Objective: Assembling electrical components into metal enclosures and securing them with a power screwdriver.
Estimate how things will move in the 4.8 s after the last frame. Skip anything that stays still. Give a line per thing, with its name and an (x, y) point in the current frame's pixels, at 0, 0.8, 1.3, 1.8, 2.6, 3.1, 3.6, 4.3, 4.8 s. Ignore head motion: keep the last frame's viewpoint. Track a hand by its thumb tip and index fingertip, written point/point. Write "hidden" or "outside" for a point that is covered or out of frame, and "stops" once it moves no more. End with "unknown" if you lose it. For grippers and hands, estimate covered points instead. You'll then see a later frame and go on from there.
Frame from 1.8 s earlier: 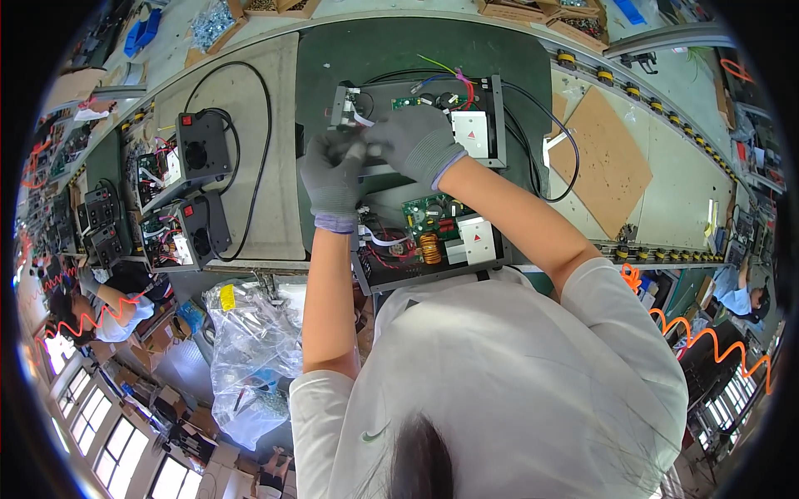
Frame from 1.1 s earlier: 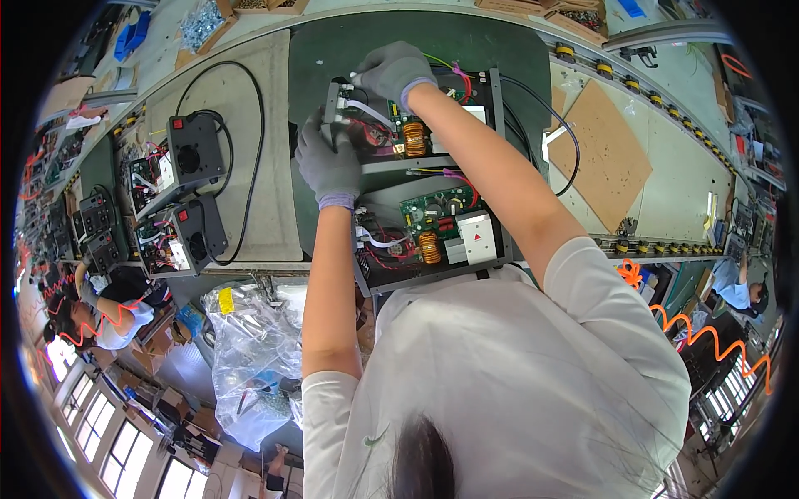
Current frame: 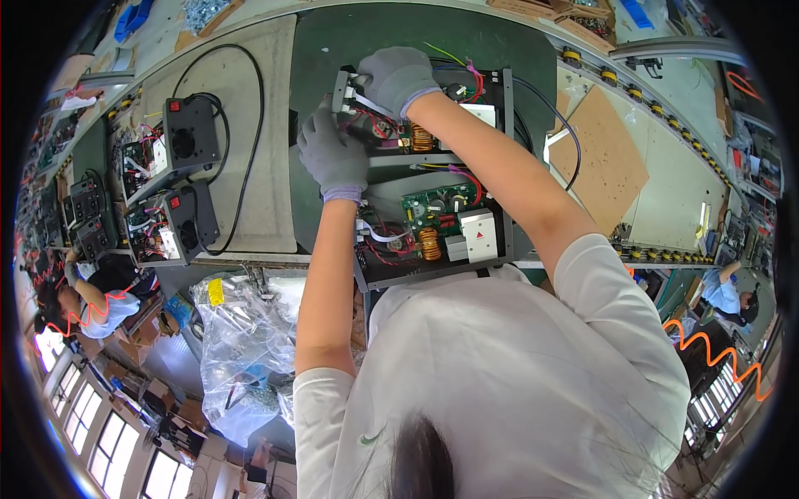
left hand: (338, 136)/(326, 98) (340, 133)/(328, 103) (360, 91)/(316, 80) (365, 78)/(334, 79) (429, 70)/(437, 51) (440, 69)/(433, 65) (444, 49)/(429, 43) (463, 63)/(445, 58) (479, 63)/(452, 58)
right hand: (362, 79)/(371, 79) (360, 67)/(339, 57) (391, 53)/(386, 33) (429, 56)/(426, 45) (480, 99)/(469, 90) (482, 103)/(473, 91) (485, 110)/(474, 99) (476, 120)/(473, 107) (496, 101)/(499, 92)

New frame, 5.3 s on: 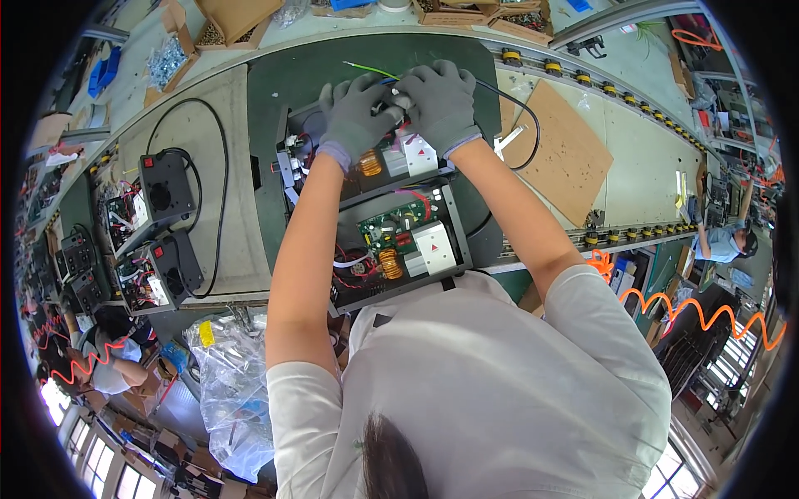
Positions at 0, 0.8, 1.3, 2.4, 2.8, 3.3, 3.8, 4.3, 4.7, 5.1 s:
left hand: (400, 113)/(390, 88) (395, 99)/(392, 87) (363, 89)/(373, 68) (361, 95)/(367, 72) (357, 101)/(365, 78) (375, 90)/(375, 80) (355, 61)/(349, 52) (357, 46)/(351, 33) (402, 94)/(418, 77) (401, 110)/(400, 98)
right hand: (417, 102)/(404, 86) (416, 100)/(412, 92) (413, 103)/(418, 99) (413, 102)/(413, 99) (407, 94)/(403, 82) (424, 114)/(429, 102) stops

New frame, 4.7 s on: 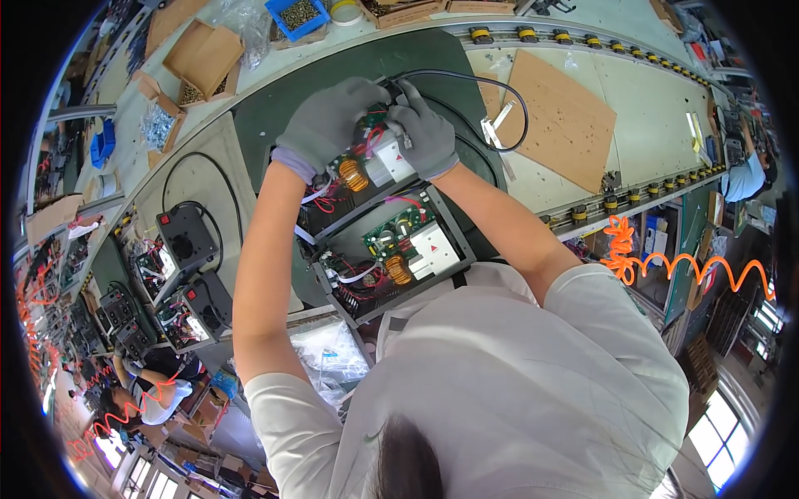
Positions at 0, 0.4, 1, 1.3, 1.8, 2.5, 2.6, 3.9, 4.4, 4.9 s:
left hand: (360, 111)/(371, 89) (369, 124)/(366, 112) (379, 111)/(378, 102) (383, 111)/(382, 101) (392, 117)/(389, 105) (381, 117)/(379, 106) (381, 115)/(378, 109) (380, 108)/(374, 109) (365, 91)/(359, 90) (354, 117)/(358, 99)
right hand: (392, 124)/(393, 116) (389, 128)/(393, 115) (390, 131)/(398, 124) (391, 132)/(399, 125) (390, 129)/(400, 119) (396, 123)/(413, 86) (399, 119)/(418, 81) (409, 112)/(420, 82) (397, 105)/(407, 71) (392, 100)/(397, 73)

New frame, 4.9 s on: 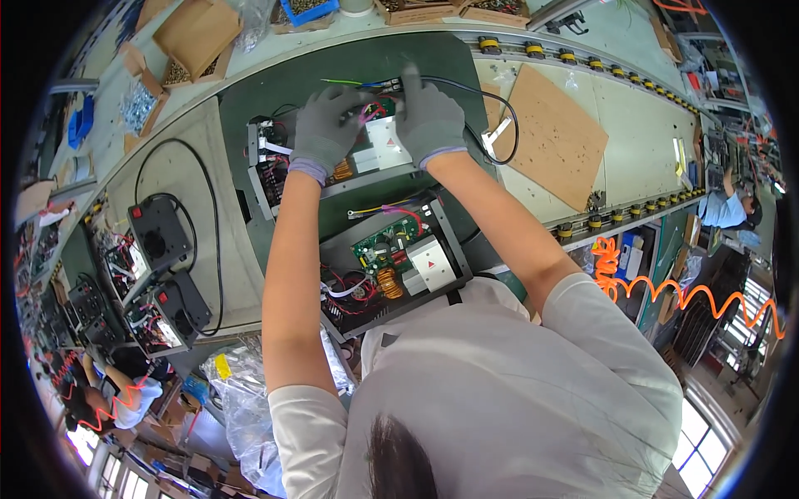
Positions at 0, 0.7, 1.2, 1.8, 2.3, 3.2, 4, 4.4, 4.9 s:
left hand: (356, 115)/(364, 96) (387, 108)/(388, 91) (372, 91)/(367, 81) (368, 85)/(359, 79) (372, 88)/(371, 80) (382, 84)/(383, 79) (382, 96)/(378, 89) (381, 104)/(378, 97) (377, 94)/(370, 88)
right hand: (400, 102)/(409, 74) (400, 109)/(404, 89) (402, 112)/(409, 98) (402, 114)/(408, 100) (401, 114)/(408, 101) (400, 113)/(402, 101) (396, 113)/(421, 85) (396, 112)/(416, 90) (398, 111)/(415, 89)

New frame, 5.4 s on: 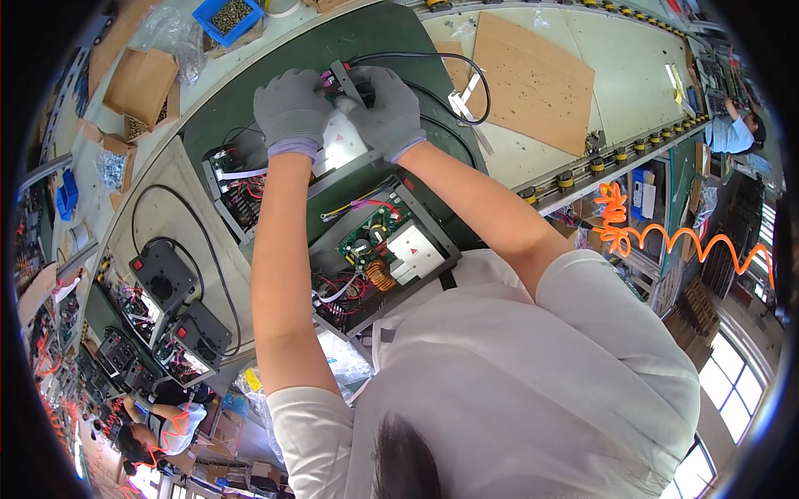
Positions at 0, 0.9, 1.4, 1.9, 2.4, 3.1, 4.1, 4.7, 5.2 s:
open metal enclosure with circuit board and power cord: (293, 152) (296, 151) (296, 149) (296, 148) (304, 146) (333, 160) stops
open metal enclosure with circuit board and power cord: (377, 262) (377, 262) (377, 262) (377, 262) (377, 262) (377, 262) (377, 262) (351, 251) (388, 230)
green work pallet: (330, 201) (330, 201) (330, 201) (330, 201) (330, 201) (330, 201) (330, 201) (321, 179) (349, 169)
bent metal strip bracket: (466, 95) (466, 95) (466, 95) (466, 95) (466, 95) (466, 95) (449, 98) (525, 119) (541, 167)
left hand: (319, 89)/(313, 85) (316, 92)/(314, 86) (319, 87)/(313, 84) (311, 85)/(304, 78) (298, 96)/(293, 88) (314, 260)/(302, 248) (372, 274)/(347, 262) (278, 317)/(265, 304) (321, 271)/(311, 256)
right hand: (344, 101)/(356, 74) (346, 100)/(355, 75) (345, 98)/(357, 77) (344, 101)/(357, 78) (369, 93)/(377, 75) (432, 199)/(430, 189) (459, 131)/(459, 133) (515, 122)/(507, 118) (538, 155)/(531, 146)

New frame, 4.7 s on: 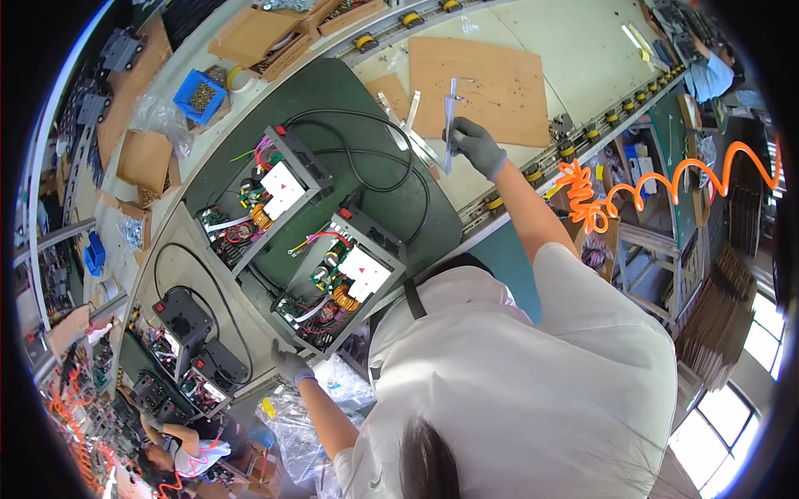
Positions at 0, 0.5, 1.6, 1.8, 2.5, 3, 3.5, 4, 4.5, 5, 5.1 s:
open metal enclosure with circuit board and power cord: (340, 284) (367, 258) (404, 230) stops
green work pallet: (306, 225) (324, 211) (341, 209) stops
bent metal strip bracket: (449, 125) (472, 166) (501, 130) (542, 117) (280, 324) (290, 346) (280, 355) (266, 361) (303, 362) (316, 340) (317, 338)
small silver bolt: hidden hidden hidden hidden (297, 306) (299, 313) (283, 325) (294, 290) (302, 358) (301, 333) (301, 328)
left hand: (284, 349)/(272, 340) (319, 306)/(310, 294) (305, 301)/(297, 296) (295, 295)/(289, 292) (291, 310)/(297, 290) (297, 310)/(305, 298) (287, 330)/(288, 320) (288, 347)/(273, 343) (335, 344)/(317, 341) (365, 321)/(340, 320) (370, 319)/(344, 315)
right hand: (451, 131)/(445, 130) (480, 155)/(474, 149) (510, 134)/(497, 136) (529, 132)/(520, 133) (310, 294)/(306, 283) (300, 320)/(288, 314) (287, 326)/(279, 321) (296, 295)/(297, 287) (315, 360)/(303, 351) (311, 342)/(307, 331) (309, 337)/(305, 324)

